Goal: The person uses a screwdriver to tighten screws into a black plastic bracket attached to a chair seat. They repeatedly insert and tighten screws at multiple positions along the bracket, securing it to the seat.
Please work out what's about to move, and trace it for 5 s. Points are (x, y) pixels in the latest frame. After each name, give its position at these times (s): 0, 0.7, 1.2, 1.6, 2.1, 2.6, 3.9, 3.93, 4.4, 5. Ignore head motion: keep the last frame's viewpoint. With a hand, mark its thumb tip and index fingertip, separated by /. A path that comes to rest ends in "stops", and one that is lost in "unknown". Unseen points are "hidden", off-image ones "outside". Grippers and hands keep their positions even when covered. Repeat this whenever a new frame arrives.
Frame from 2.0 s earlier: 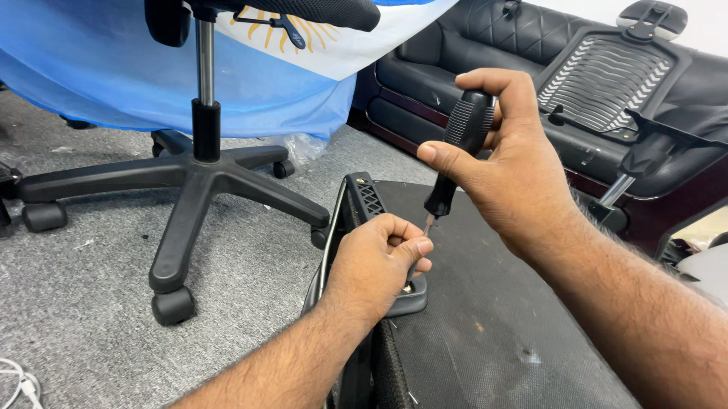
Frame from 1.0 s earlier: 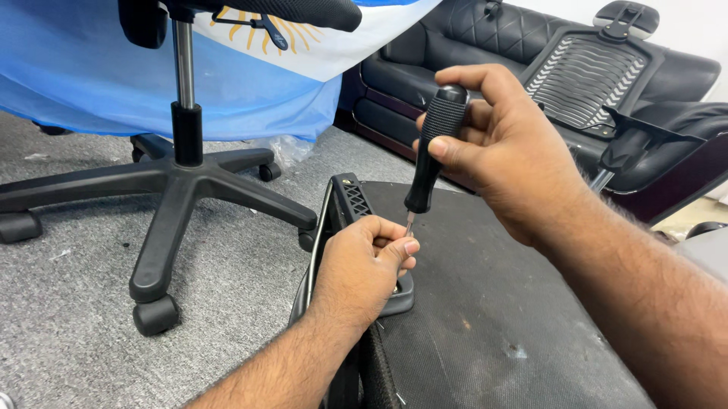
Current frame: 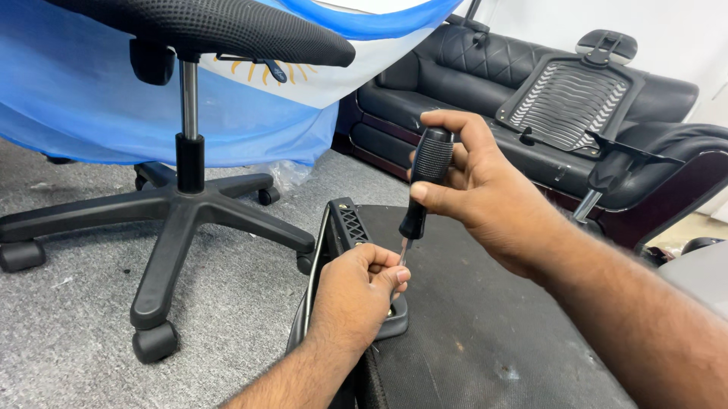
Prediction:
right hand: (415, 190)/(423, 121) (416, 182)/(429, 105) (415, 190)/(423, 113) (402, 201)/(427, 116) (412, 193)/(439, 110) (422, 194)/(425, 99) (410, 186)/(425, 106) (411, 186)/(424, 105) (399, 192)/(419, 117) (401, 191)/(414, 119)

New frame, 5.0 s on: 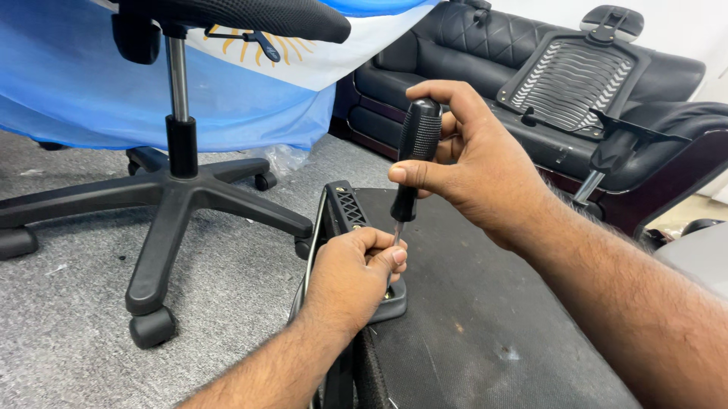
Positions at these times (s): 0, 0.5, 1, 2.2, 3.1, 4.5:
right hand: (398, 171)/(412, 96) (407, 178)/(413, 102) (414, 175)/(424, 94) (404, 176)/(416, 92) (398, 176)/(401, 81) (405, 165)/(409, 87)

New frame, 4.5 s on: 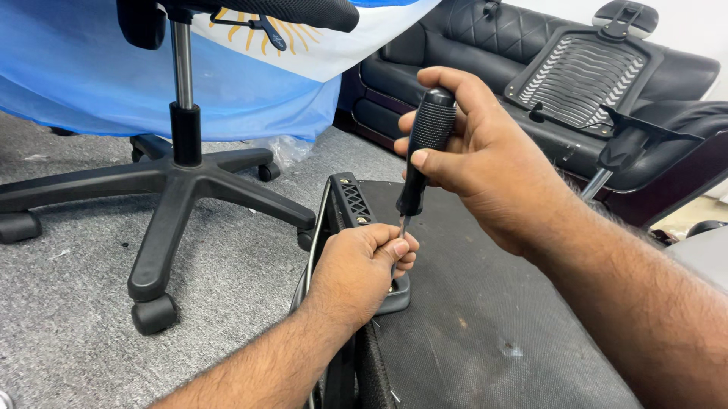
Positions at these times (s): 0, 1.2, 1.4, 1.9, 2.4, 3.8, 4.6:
right hand: (415, 154)/(421, 75) (414, 175)/(424, 74) (425, 177)/(427, 77) (418, 176)/(431, 73) (424, 170)/(444, 96) (411, 172)/(433, 96) (409, 175)/(436, 85)

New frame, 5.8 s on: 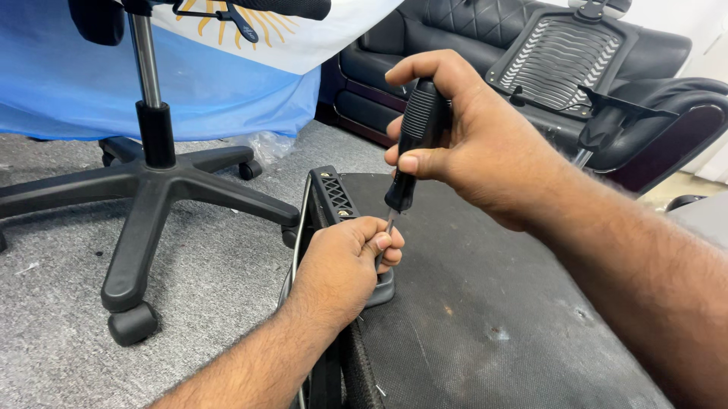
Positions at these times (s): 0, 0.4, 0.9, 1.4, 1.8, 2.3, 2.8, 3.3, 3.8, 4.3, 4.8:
left hand: (388, 233)/(402, 248) (387, 235)/(395, 231) (387, 235)/(399, 237) (397, 241)/(403, 258) (393, 238)/(404, 256) (394, 236)/(407, 253) (391, 241)/(404, 255) (390, 245)/(403, 251) (393, 242)/(400, 259) stops
right hand: (398, 160)/(393, 77) (387, 160)/(407, 84) (407, 145)/(392, 70) (400, 155)/(391, 98) (390, 150)/(395, 96) (400, 149)/(410, 109) (419, 175)/(377, 149) (419, 173)/(425, 149) (404, 177)/(389, 146) (422, 163)/(391, 149) (391, 147)/(427, 156)

